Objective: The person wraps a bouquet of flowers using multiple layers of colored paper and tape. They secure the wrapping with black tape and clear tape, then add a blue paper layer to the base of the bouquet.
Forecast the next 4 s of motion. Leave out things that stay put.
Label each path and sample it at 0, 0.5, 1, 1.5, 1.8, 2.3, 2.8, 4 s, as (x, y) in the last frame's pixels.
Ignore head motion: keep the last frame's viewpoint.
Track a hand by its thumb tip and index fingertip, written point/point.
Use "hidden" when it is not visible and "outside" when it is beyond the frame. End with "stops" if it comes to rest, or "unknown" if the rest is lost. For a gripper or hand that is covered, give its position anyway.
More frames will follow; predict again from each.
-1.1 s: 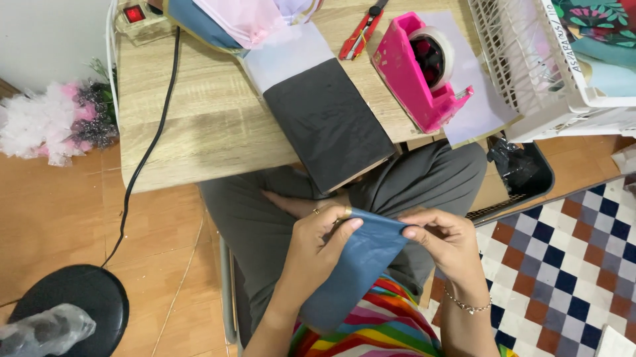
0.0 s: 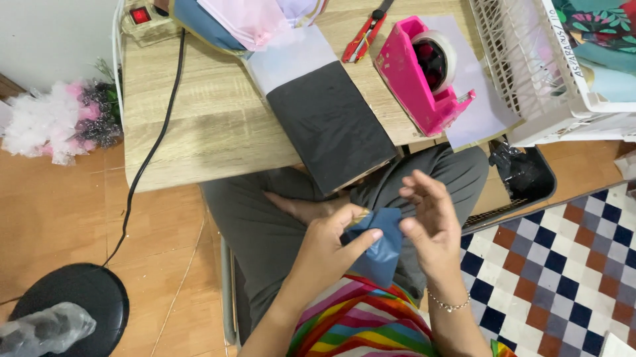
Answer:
blue wrapping paper with gold edge: (378, 246) (314, 192) (359, 229) (381, 255) (381, 228) (363, 229) (312, 216) (316, 224)
flower bouquet wrapped in pink, blue and black paper: (285, 53) (285, 53) (285, 53) (285, 53) (285, 53) (285, 53) (286, 53) (334, 131)
left hand: (378, 230)/(375, 227) (317, 157)/(309, 145) (357, 204)/(354, 202) (380, 216)/(376, 235) (388, 220)/(385, 227) (380, 216)/(374, 224) (285, 178)/(286, 184) (328, 183)/(320, 185)
right hand: (406, 220)/(418, 175) (377, 157)/(378, 148) (442, 231)/(382, 203) (413, 223)/(405, 203) (400, 219)/(405, 210) (385, 208)/(391, 203) (389, 160)/(381, 161) (396, 238)/(385, 223)

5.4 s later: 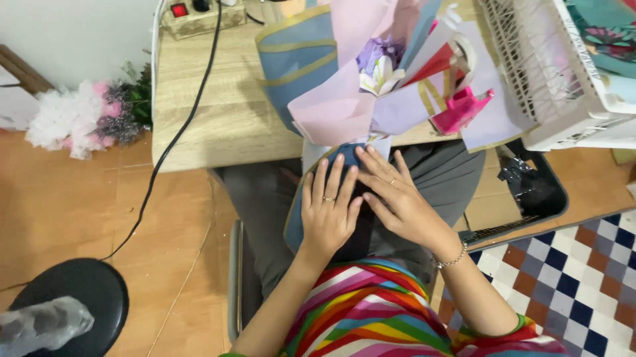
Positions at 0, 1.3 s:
left hand: (362, 201)/(356, 165) (364, 177)/(365, 146)
right hand: (362, 195)/(351, 171) (490, 84)/(484, 93)

